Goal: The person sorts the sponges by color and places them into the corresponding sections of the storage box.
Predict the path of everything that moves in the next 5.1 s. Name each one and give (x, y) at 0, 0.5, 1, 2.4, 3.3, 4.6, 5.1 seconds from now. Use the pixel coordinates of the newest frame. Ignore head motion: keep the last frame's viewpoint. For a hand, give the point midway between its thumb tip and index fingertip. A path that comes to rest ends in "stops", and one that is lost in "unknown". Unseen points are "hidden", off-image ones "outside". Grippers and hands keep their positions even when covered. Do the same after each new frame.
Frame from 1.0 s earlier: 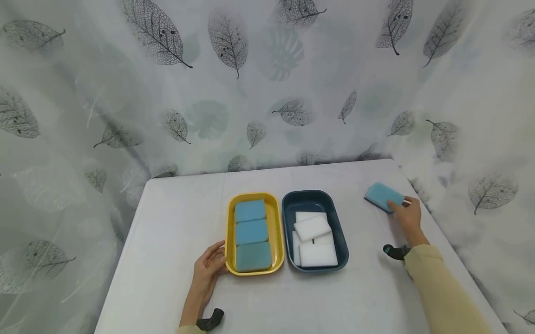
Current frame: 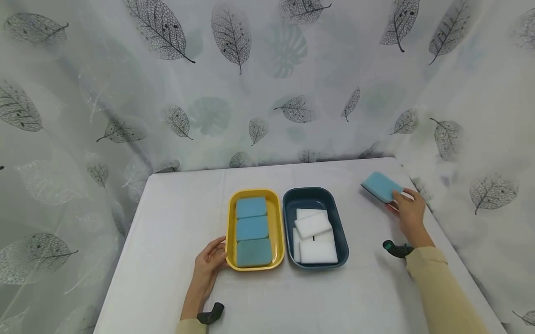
blue sponge: (382, 187) (356, 181) (326, 181) (256, 205) (252, 211) stops
right hand: (400, 189) (376, 181) (345, 179) (271, 198) (264, 203) (285, 201) (326, 204)

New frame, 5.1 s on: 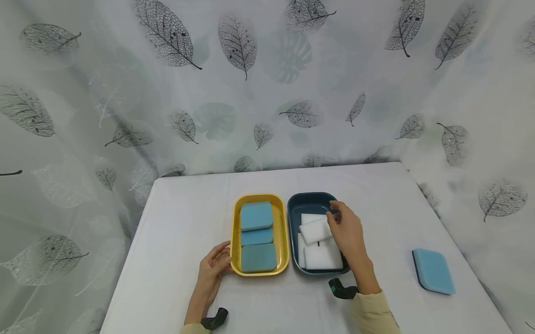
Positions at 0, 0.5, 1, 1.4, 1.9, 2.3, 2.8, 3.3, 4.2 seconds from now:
blue sponge: (433, 271) (433, 271) (433, 271) (433, 271) (434, 269) (434, 269) (423, 261) (403, 243) (358, 218)
right hand: (332, 208) (370, 214) (405, 232) (425, 246) (432, 260) (434, 262) (426, 255) (405, 238) (358, 217)

